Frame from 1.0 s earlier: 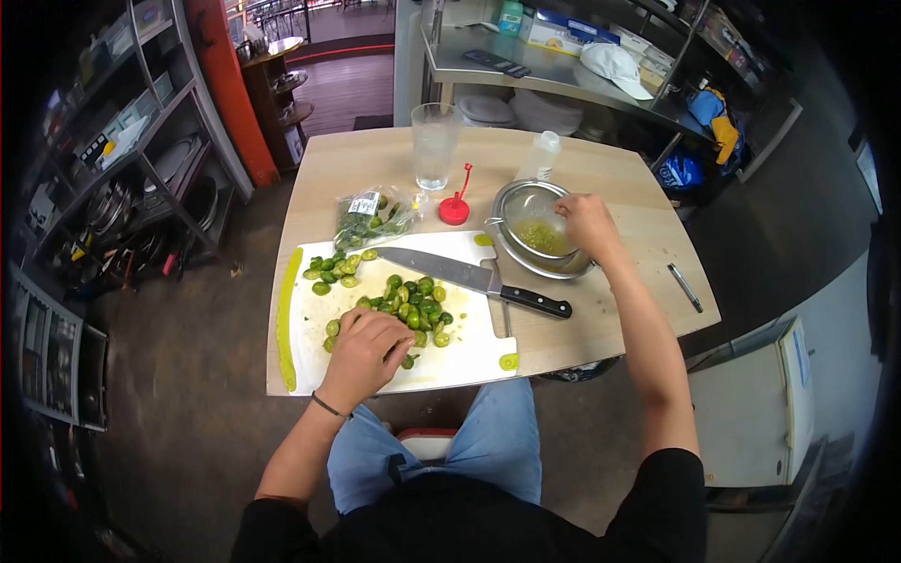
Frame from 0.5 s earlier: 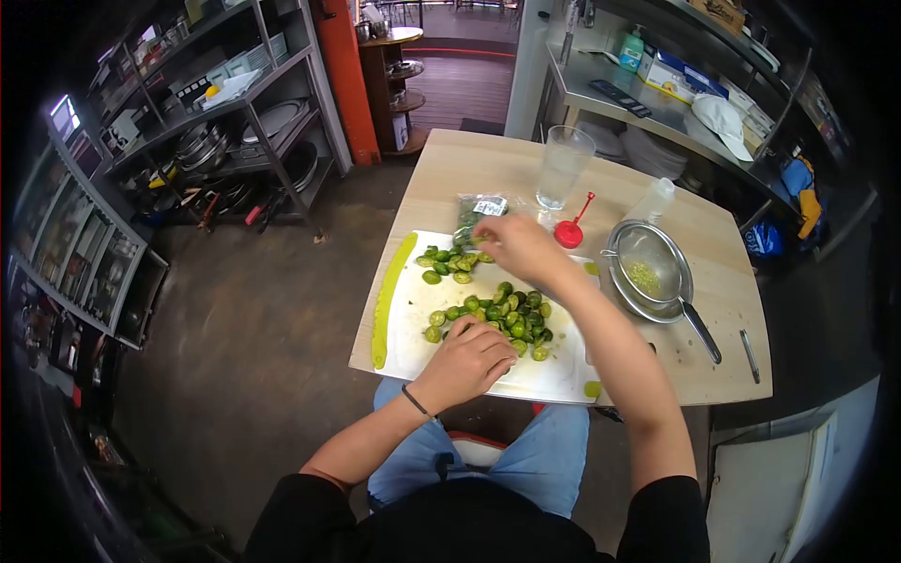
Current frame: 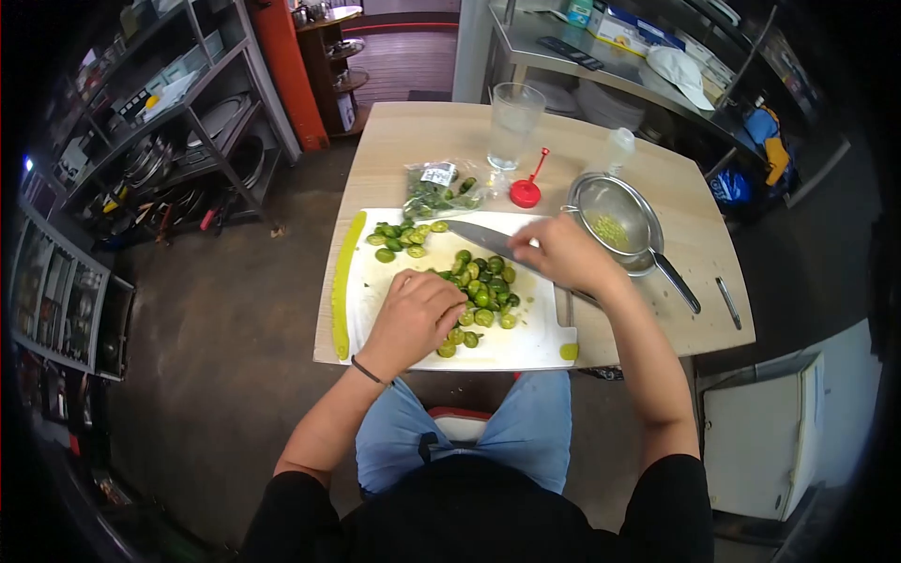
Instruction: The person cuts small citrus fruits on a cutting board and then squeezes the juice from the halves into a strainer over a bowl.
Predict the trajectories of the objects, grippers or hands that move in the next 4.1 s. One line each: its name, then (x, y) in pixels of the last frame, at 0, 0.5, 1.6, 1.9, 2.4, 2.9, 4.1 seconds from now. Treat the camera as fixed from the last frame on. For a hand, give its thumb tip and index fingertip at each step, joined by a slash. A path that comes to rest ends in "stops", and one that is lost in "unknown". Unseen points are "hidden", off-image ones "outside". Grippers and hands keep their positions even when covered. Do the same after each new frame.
small green citrus half: hidden hidden (500, 253) (501, 251) (537, 249) (612, 198) (622, 194)
small green citrus half: hidden hidden hidden (512, 270) (553, 255) (635, 210) (635, 200)
left hand: (461, 309)/(461, 299) (498, 292)/(500, 275) (502, 246)/(499, 238) (490, 240)/(498, 235) (533, 251)/(536, 235) (613, 203)/(615, 193) (618, 190)/(620, 189)
right hand: (518, 251)/(514, 241) (518, 297)/(519, 277) (519, 272)/(518, 261) (515, 271)/(513, 257) (546, 256)/(543, 240) (634, 215)/(636, 208) (637, 204)/(638, 202)

